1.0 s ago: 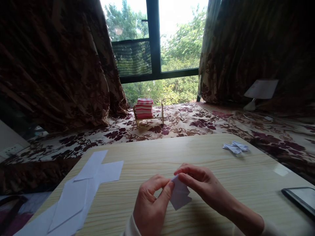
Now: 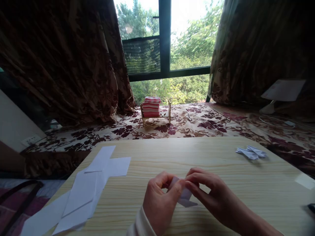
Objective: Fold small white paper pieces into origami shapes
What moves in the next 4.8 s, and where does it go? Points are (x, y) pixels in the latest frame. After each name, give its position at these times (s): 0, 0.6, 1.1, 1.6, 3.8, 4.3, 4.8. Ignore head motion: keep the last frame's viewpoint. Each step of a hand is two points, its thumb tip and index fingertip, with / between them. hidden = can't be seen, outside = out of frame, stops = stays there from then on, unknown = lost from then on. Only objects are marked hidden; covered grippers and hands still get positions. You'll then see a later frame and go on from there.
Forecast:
small folded white origami paper: (184, 193) (181, 191) (189, 186) (188, 184) outside (190, 232) outside
left hand: (182, 179)/(184, 187) (178, 174)/(182, 188) (185, 182)/(184, 198) (183, 182)/(183, 197) outside unknown
right hand: (185, 182)/(189, 196) (183, 184)/(186, 191) (187, 175)/(187, 185) (189, 173)/(189, 184) outside/(187, 227) outside/(198, 225) outside

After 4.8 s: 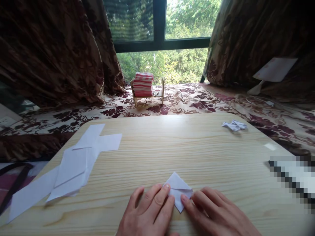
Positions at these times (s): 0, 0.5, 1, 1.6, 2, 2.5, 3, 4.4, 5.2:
small folded white origami paper: (178, 190) (179, 194) (177, 184) (175, 143) (168, 148) (172, 147) (169, 148) (167, 166) (166, 164)
left hand: (175, 233)/(175, 202) (175, 234)/(176, 204) (161, 183)/(164, 172) (173, 139)/(170, 144) (168, 144)/(169, 146) (163, 147)/(165, 137) (161, 140)/(168, 141) (154, 157)/(157, 155) (165, 174)/(169, 163)
right hand: (199, 213)/(185, 203) (205, 203)/(192, 195) (183, 178)/(191, 186) (177, 139)/(173, 131) (171, 149)/(165, 138) (175, 138)/(169, 137) (171, 147)/(165, 132) (172, 162)/(177, 165) (171, 159)/(167, 161)

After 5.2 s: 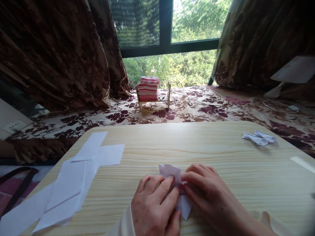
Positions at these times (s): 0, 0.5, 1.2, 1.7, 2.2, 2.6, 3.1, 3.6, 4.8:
small folded white origami paper: (178, 190) (178, 192) (181, 192) (181, 191) (180, 190) (176, 192) (181, 195) (181, 204) (178, 209)
left hand: (177, 207)/(182, 189) (177, 207)/(182, 187) (177, 207)/(184, 188) (177, 207)/(185, 183) (178, 207)/(185, 185) (163, 186)/(163, 173) (167, 189)/(172, 192) (170, 195)/(176, 195) (168, 207)/(176, 199)
right hand: (184, 183)/(179, 185) (188, 193)/(180, 194) (197, 191)/(182, 195) (198, 185)/(186, 194) (186, 193)/(191, 200) (183, 181)/(189, 193) (184, 183)/(188, 194) (182, 192)/(185, 201) (185, 207)/(178, 198)

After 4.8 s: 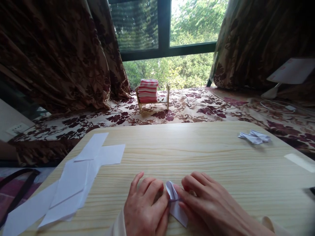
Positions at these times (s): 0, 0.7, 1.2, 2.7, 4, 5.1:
small folded white origami paper: (176, 203) (179, 203) (179, 203) (181, 202) (173, 196) (175, 196)
left hand: (167, 200)/(174, 194) (172, 204)/(178, 194) (169, 206)/(178, 194) (181, 228)/(181, 206) (186, 233)/(176, 199) (187, 235)/(177, 206)
right hand: (183, 202)/(176, 193) (188, 198)/(184, 197) (189, 201)/(184, 200) (189, 202)/(181, 198) (180, 197)/(176, 199) (187, 195)/(174, 197)

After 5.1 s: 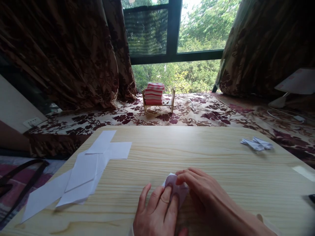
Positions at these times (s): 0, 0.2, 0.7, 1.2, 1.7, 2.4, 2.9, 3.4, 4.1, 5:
small folded white origami paper: (177, 189) (177, 189) (176, 188) (176, 186) (172, 184) (174, 188) (174, 190) stops
left hand: (187, 222)/(178, 198) (186, 222)/(178, 197) (193, 217)/(181, 189) (194, 217)/(181, 189) (185, 210)/(179, 189) (169, 211)/(176, 198) (170, 216)/(177, 201) (184, 229)/(177, 201) (183, 227)/(178, 201) (189, 225)/(181, 200)
right hand: (188, 188)/(176, 189) (194, 188)/(181, 187) (194, 187)/(179, 187) (193, 186)/(176, 187) (179, 192)/(175, 187) (176, 188)/(177, 190) (177, 192)/(172, 189) (180, 192)/(174, 190) (191, 190)/(172, 190) (190, 194)/(174, 192)

